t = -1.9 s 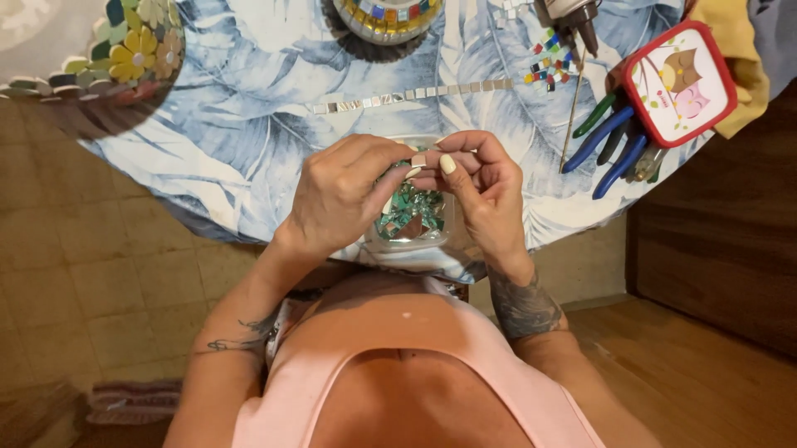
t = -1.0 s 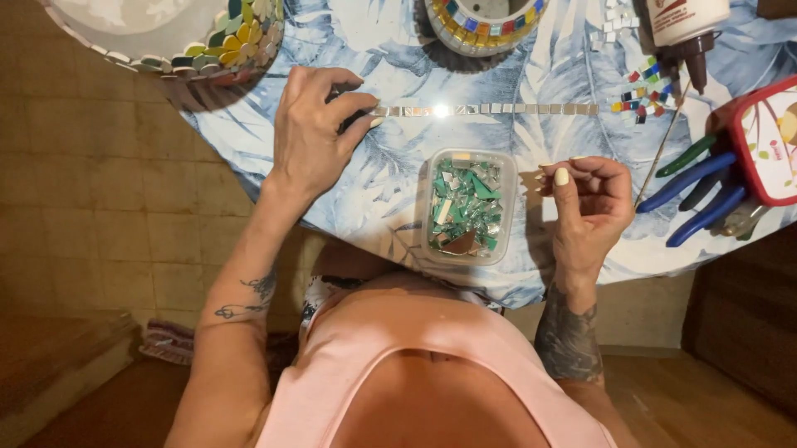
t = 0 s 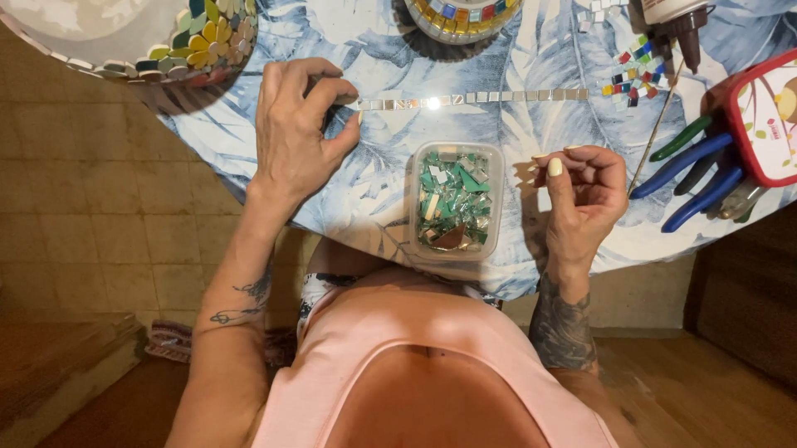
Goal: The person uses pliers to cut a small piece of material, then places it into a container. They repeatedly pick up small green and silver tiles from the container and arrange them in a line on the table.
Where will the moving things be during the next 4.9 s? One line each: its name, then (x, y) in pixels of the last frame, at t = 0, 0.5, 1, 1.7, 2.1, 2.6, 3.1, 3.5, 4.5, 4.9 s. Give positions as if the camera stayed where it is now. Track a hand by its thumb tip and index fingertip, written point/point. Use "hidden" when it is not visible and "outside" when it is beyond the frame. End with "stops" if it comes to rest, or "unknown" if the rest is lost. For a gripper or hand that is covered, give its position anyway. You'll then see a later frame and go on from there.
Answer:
green rectangular tile piece: hidden hidden hidden hidden hidden hidden hidden hidden (465, 183) (422, 150)
small mirror shard: hidden hidden hidden (458, 173) (477, 178) (462, 194) hidden hidden hidden hidden
left hand: (356, 110)/(349, 93) (411, 168)/(413, 157) (400, 180)/(398, 158) (406, 198)/(414, 174) (444, 229)/(437, 138) (439, 209)/(454, 150) (380, 169)/(393, 148) (391, 186)/(404, 159) (471, 190)/(466, 166) (428, 158)/(411, 140)
right hand: (559, 159)/(572, 155) (532, 172)/(535, 159) (437, 171)/(441, 169) (460, 181)/(462, 174) (469, 188)/(526, 154) (468, 193)/(521, 138) (490, 201)/(499, 188) (440, 188)/(459, 188) (475, 175)/(471, 177) (487, 181)/(479, 163)

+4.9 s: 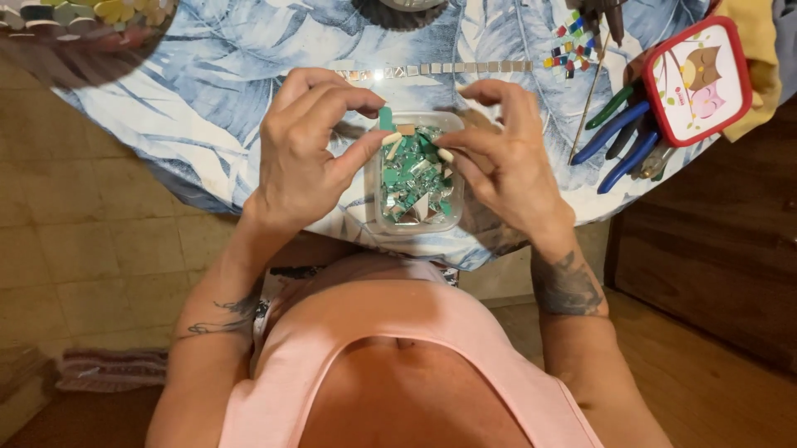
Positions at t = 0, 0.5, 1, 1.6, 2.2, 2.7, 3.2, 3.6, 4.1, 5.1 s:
green rectangular tile piece: (386, 119) (384, 117) (380, 118) (384, 135) (374, 138) hidden hidden hidden hidden hidden
left hand: (392, 128)/(374, 109) (390, 126)/(372, 106) (390, 129)/(370, 107) (391, 142)/(370, 121) (383, 146)/(361, 126) (417, 199)/(410, 153) (435, 186)/(417, 159) (423, 163)/(406, 161) (426, 166)/(410, 152) (422, 147)/(421, 178)
right hand: (448, 153)/(439, 135) (419, 152)/(407, 134) (434, 190)/(421, 184) (420, 149)/(403, 127) (421, 165)/(418, 148) (435, 174)/(442, 169) (439, 159)/(444, 168) (453, 162)/(457, 169) (468, 180)/(464, 184) (433, 166)/(444, 154)

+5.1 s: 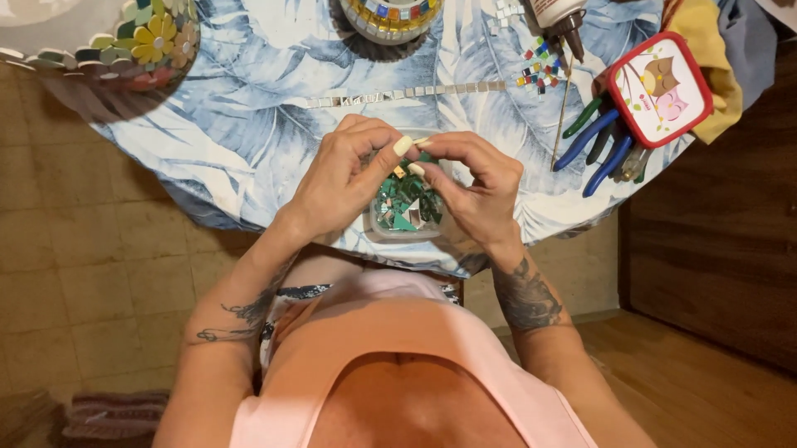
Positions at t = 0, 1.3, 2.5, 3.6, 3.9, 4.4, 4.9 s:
left hand: (404, 141)/(406, 171) (382, 186)/(370, 180) (373, 183)/(384, 169) (429, 166)/(430, 154) (395, 167)/(392, 154) (412, 194)/(410, 151) (390, 199)/(388, 175)
right hand: (416, 161)/(424, 148) (432, 183)/(433, 179) (426, 170)/(427, 174) (442, 164)/(433, 157) (459, 172)/(456, 170) (427, 178)/(424, 147) (431, 178)/(435, 167)

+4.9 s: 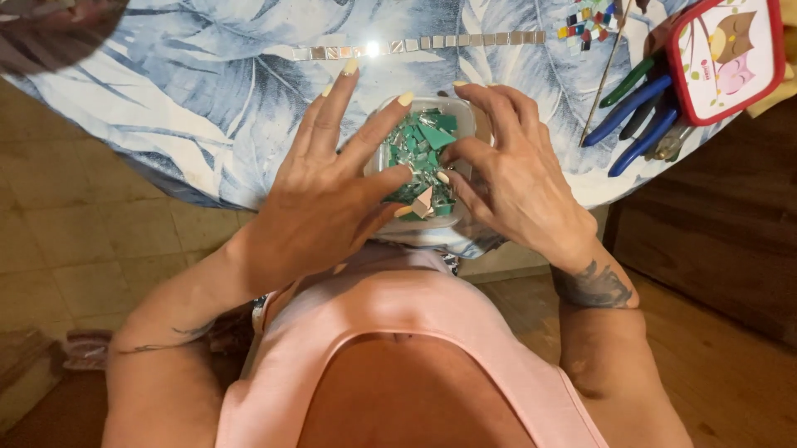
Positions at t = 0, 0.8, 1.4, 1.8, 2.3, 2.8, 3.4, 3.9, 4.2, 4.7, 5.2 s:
clear plastic container of tiles: (422, 162) (422, 162) (424, 166) (409, 175) (398, 172) (437, 150) (428, 145) (426, 152) (427, 150) (411, 152) (429, 150)
left hand: (398, 199)/(398, 175) (393, 199)/(398, 178) (426, 142)/(447, 124) (408, 194)/(396, 164) (396, 238)/(389, 188) (422, 214)/(405, 133) (415, 216)/(406, 108) (409, 211)/(409, 106) (408, 213)/(404, 105) stops
right hand: (447, 171)/(453, 158) (447, 174)/(427, 161) (504, 146)/(478, 123) (492, 157)/(475, 137) (439, 175)/(452, 168) (463, 115)/(451, 97) (429, 162)/(424, 133) (418, 173)/(408, 156) (438, 187)/(436, 176) (394, 134)/(398, 130) (452, 149)/(479, 126)

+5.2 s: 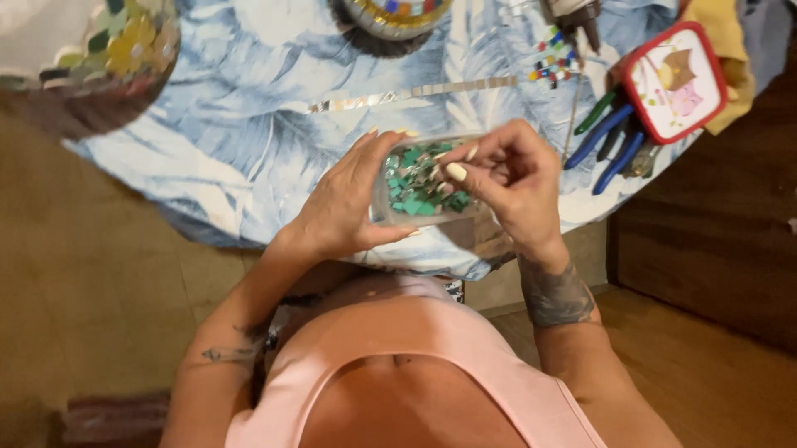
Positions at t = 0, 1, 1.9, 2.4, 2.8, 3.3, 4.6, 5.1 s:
left hand: (418, 233)/(404, 137) (419, 234)/(409, 142) (415, 233)/(408, 141) (416, 233)/(405, 142) (436, 237)/(414, 145) (431, 232)/(421, 148) (431, 238)/(411, 153) (414, 242)/(403, 154)
right hand: (451, 171)/(472, 150) (477, 173)/(473, 168) (476, 163)/(464, 138) (510, 178)/(502, 153) (455, 166)/(463, 154) (430, 178)/(433, 156) (430, 171)/(442, 160) (412, 172)/(421, 161)

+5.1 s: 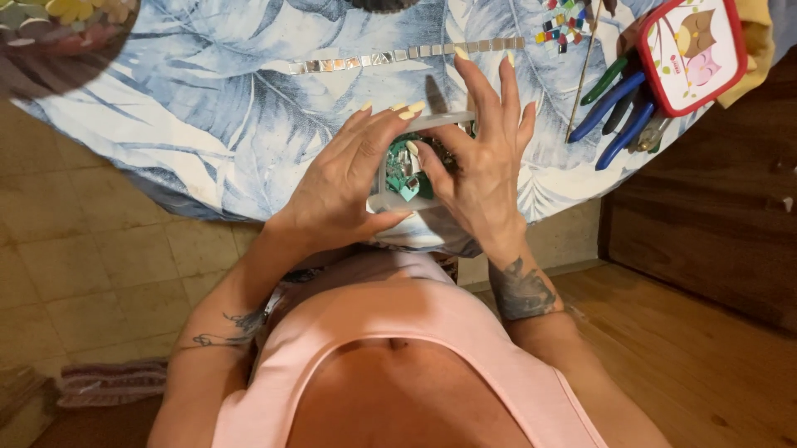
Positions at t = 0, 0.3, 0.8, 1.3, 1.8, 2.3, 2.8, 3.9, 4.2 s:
thin mirror sliver: hidden (423, 142) (457, 157) (453, 149) hidden hidden hidden hidden hidden
left hand: (412, 218)/(403, 122) (402, 217)/(402, 96) (449, 165)/(470, 146) (450, 155)/(444, 147) (409, 172)/(417, 140) (403, 122)/(411, 108) (432, 128)/(436, 122) (379, 158)/(391, 169) (379, 136)/(385, 136)
right hand: (412, 142)/(422, 131) (434, 147)/(432, 142) (462, 162)/(460, 167) (473, 158)/(455, 160) (509, 162)/(500, 147) (441, 148)/(454, 143) (508, 141)/(500, 138) (431, 145)/(439, 129) (428, 157)/(446, 152)

